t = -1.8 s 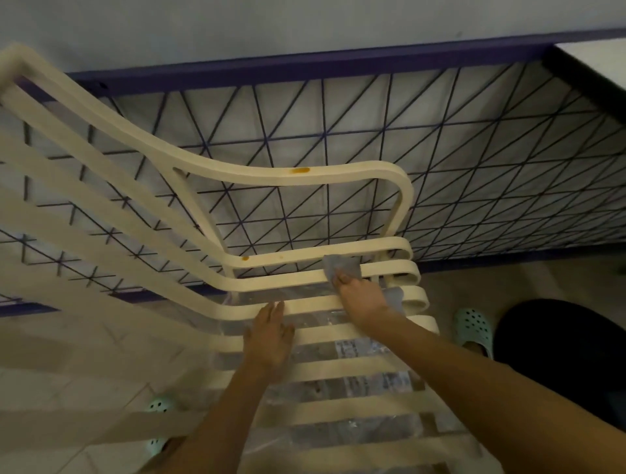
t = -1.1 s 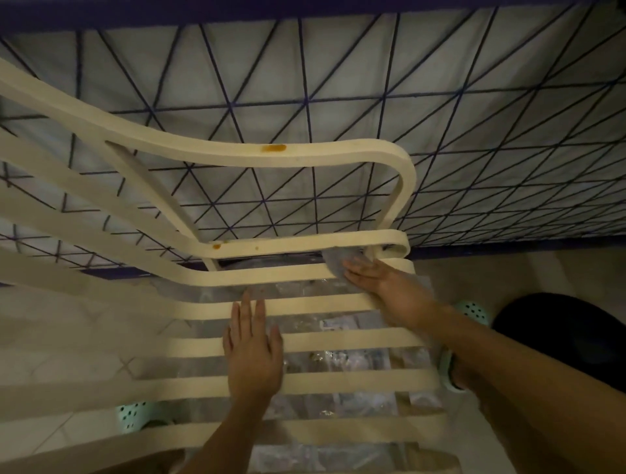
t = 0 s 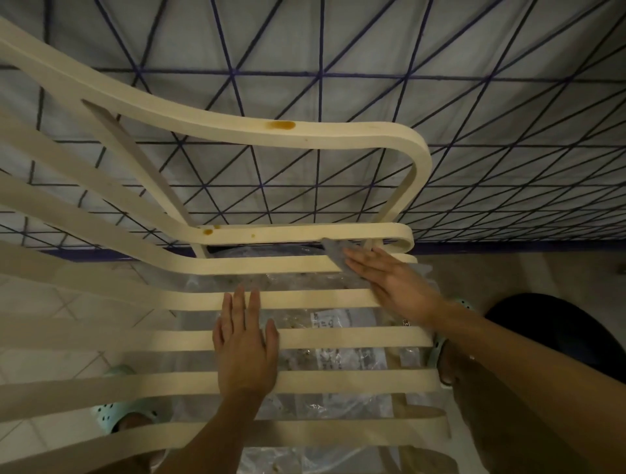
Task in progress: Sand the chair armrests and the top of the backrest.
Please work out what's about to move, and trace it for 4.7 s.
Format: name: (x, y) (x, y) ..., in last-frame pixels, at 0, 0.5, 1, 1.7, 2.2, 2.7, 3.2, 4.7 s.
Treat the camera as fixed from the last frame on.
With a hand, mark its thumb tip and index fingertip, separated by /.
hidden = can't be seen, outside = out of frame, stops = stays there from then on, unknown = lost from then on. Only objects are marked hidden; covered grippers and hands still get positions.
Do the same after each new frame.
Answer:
gray sanding cloth: (343, 257) (317, 263) (238, 258) (328, 387) (324, 449) (313, 449) (319, 421) (361, 455)
left hand: (269, 320)/(250, 290) (268, 320)/(251, 292) (268, 318)/(251, 291) (293, 364)/(308, 375) (313, 426)/(311, 449) (284, 403)/(283, 406) (273, 403)/(270, 365) (329, 454)/(331, 455)
right hand: (369, 278)/(347, 256) (316, 280)/(304, 254) (258, 257)/(236, 246) (346, 352)/(334, 340) (355, 391)/(335, 374) (342, 423)/(333, 400) (369, 436)/(357, 365) (400, 440)/(398, 443)

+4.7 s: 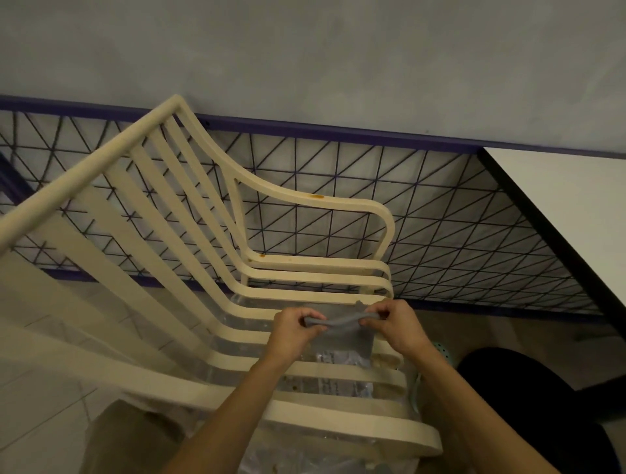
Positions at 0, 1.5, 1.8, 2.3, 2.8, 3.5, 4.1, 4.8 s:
gray sanding cloth: (342, 326) (355, 251) (351, 266) (335, 263) (296, 260) (333, 259) (365, 258) (307, 257)
left hand: (327, 329)/(328, 320) (290, 286)/(289, 270) (289, 289)/(286, 272) stops
right hand: (361, 322)/(359, 320) (357, 257)/(351, 245) (341, 277)/(347, 259) (316, 270)/(326, 254) (279, 264)/(282, 248) (328, 267)/(322, 258) (358, 268)/(364, 254) (295, 262)/(295, 252)

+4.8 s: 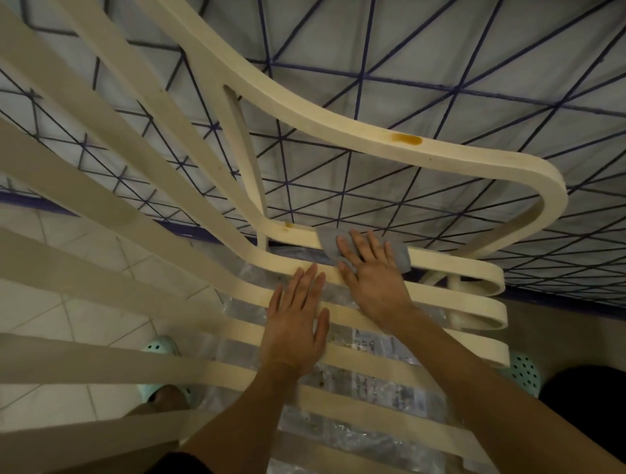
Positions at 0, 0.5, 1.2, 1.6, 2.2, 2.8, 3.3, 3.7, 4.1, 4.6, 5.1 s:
gray sanding cloth: (362, 249) (290, 231) (331, 242) (298, 236) (416, 255) (452, 264) (381, 253) (303, 235) (319, 236) (376, 244) (154, 52)
left hand: (325, 308)/(319, 272) (325, 309)/(318, 284) (325, 307)/(320, 272) (324, 307)/(317, 279) (324, 308)/(318, 271) (325, 307)/(319, 272) (326, 308)/(321, 273) (329, 315)/(322, 288) (325, 306)/(320, 271) (294, 234)/(302, 233) outside
right hand: (341, 263)/(341, 233) (267, 239)/(270, 214) (316, 253)/(311, 231) (284, 248)/(278, 222) (403, 269)/(398, 240) (427, 280)/(437, 252) (357, 270)/(362, 238) (277, 241)/(281, 217) (313, 242)/(306, 229) (377, 228)/(373, 244) outside/(151, 24)

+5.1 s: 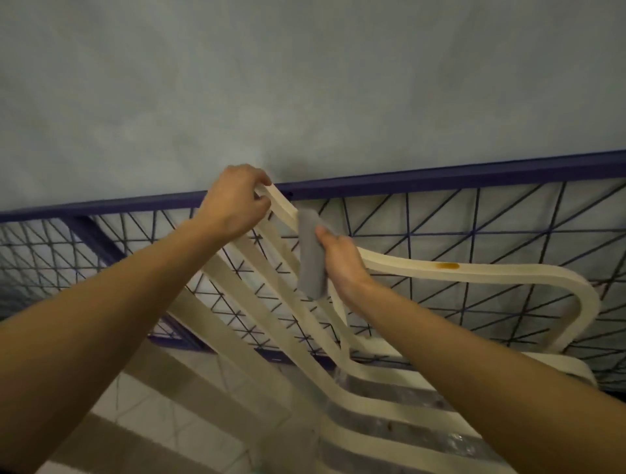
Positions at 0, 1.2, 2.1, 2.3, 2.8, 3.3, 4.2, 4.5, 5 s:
gray sanding cloth: (312, 253) (284, 239) (298, 258) (312, 277) (345, 313) (277, 222) (277, 226) (271, 204) (274, 223)
left hand: (267, 191)/(273, 179) (246, 204)/(248, 166) (256, 206)/(261, 170) (255, 206)/(262, 170) (256, 206)/(262, 170) (261, 200)/(262, 171) (259, 191)/(246, 163) (265, 187)/(246, 161) (266, 196)/(248, 160)
right hand: (316, 224)/(310, 242) (265, 250)/(282, 224) (283, 266)/(296, 243) (299, 285)/(311, 265) (332, 308)/(334, 308) (260, 231)/(261, 221) (255, 237)/(265, 213) (250, 229)/(254, 219) (257, 247)/(267, 220)

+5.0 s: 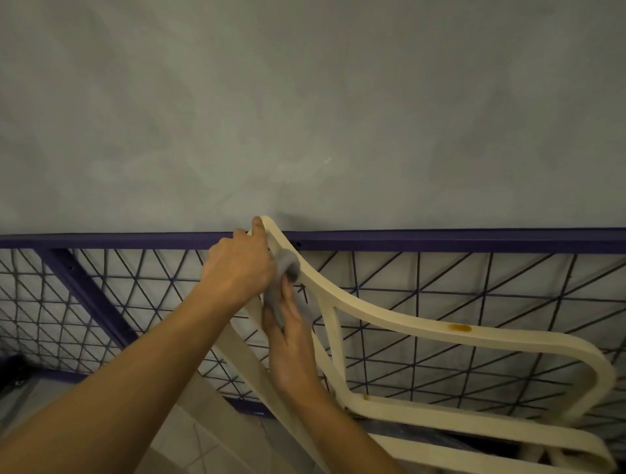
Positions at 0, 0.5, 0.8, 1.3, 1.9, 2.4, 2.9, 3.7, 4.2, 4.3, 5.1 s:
gray sanding cloth: (284, 279) (283, 281) (325, 339) (300, 191) (317, 266) (329, 287) (351, 303) (400, 322) (406, 322) (412, 327) (457, 334)
left hand: (278, 249)/(260, 210) (275, 253)/(260, 210) (267, 253)/(261, 208) (265, 253)/(261, 212) (266, 250)/(262, 207) (266, 251)/(263, 209) (264, 252)/(261, 208) (367, 323)/(362, 278) (364, 326)/(359, 293) (366, 327)/(361, 302) (388, 353)/(388, 316)
right hand: (264, 305)/(276, 274) (275, 297)/(270, 281) (312, 348)/(305, 336) (286, 220)/(283, 193) (295, 296)/(297, 260) (314, 297)/(314, 274) (342, 300)/(334, 292) (380, 334)/(377, 294) (393, 342)/(390, 300) (399, 345)/(395, 303) (446, 364)/(436, 309)

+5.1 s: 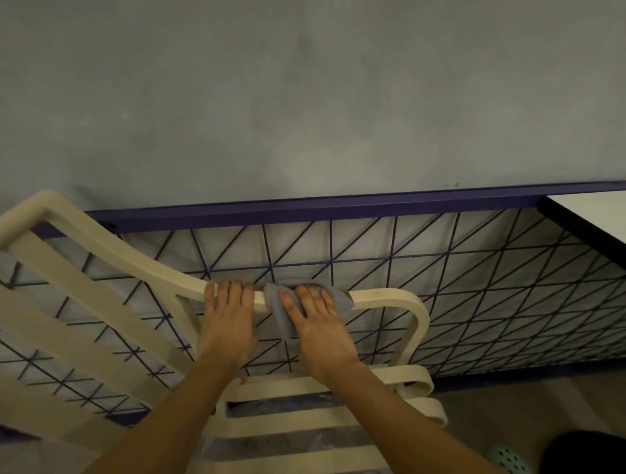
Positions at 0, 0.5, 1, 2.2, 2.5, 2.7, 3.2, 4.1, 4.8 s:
gray sanding cloth: (304, 303) (309, 302) (365, 303) (390, 300) (309, 302) (299, 304) (352, 303) (402, 301) (277, 298)
left hand: (244, 334)/(244, 296) (245, 334)/(245, 297) (246, 334)/(245, 295) (245, 330)/(243, 295) (245, 331)/(244, 294) (244, 331)/(244, 294) (245, 331)/(246, 292) (246, 329)/(245, 291) (231, 407)/(231, 366)
right hand: (296, 334)/(283, 282) (292, 334)/(285, 281) (359, 330)/(345, 283) (362, 320)/(368, 286) (283, 328)/(289, 283) (286, 338)/(281, 284) (340, 340)/(335, 287) (374, 315)/(391, 281) (259, 310)/(250, 285)

